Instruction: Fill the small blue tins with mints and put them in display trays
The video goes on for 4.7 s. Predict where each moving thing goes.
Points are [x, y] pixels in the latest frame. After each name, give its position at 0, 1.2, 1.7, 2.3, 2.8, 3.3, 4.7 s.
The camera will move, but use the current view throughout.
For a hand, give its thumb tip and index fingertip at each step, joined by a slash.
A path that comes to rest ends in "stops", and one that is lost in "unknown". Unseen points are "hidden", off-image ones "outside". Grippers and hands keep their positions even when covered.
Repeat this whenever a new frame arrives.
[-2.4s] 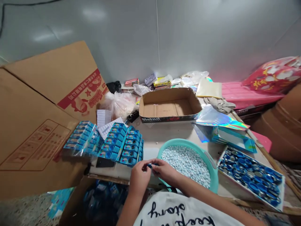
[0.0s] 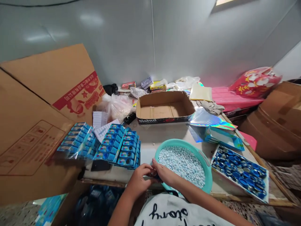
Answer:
small blue tin: [153, 173] [178, 159] [175, 164] [145, 170] [130, 173] [130, 164] hidden
left hand: [155, 181]/[157, 177] [135, 144]/[130, 144] unknown
right hand: [151, 158]/[152, 175] [177, 146]/[171, 154] [175, 150]/[170, 158] [135, 166]/[132, 172] [128, 173]/[134, 175] [128, 160]/[128, 159] [136, 152]/[133, 147]

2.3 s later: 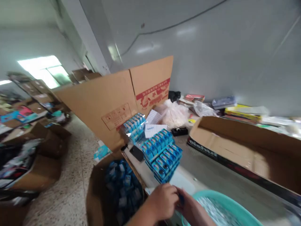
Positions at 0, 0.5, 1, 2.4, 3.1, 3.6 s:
small blue tin: [180, 198] [163, 185] [163, 175] hidden hidden hidden
left hand: [177, 207]/[178, 208] [161, 186]/[162, 190] [165, 180]/[163, 177] [159, 174]/[162, 168] [165, 174]/[165, 168] [176, 159]/[181, 150]
right hand: [173, 184]/[165, 185] [163, 184]/[165, 190] [164, 170]/[163, 169] [175, 169]/[173, 162] [165, 165]/[172, 160] unknown

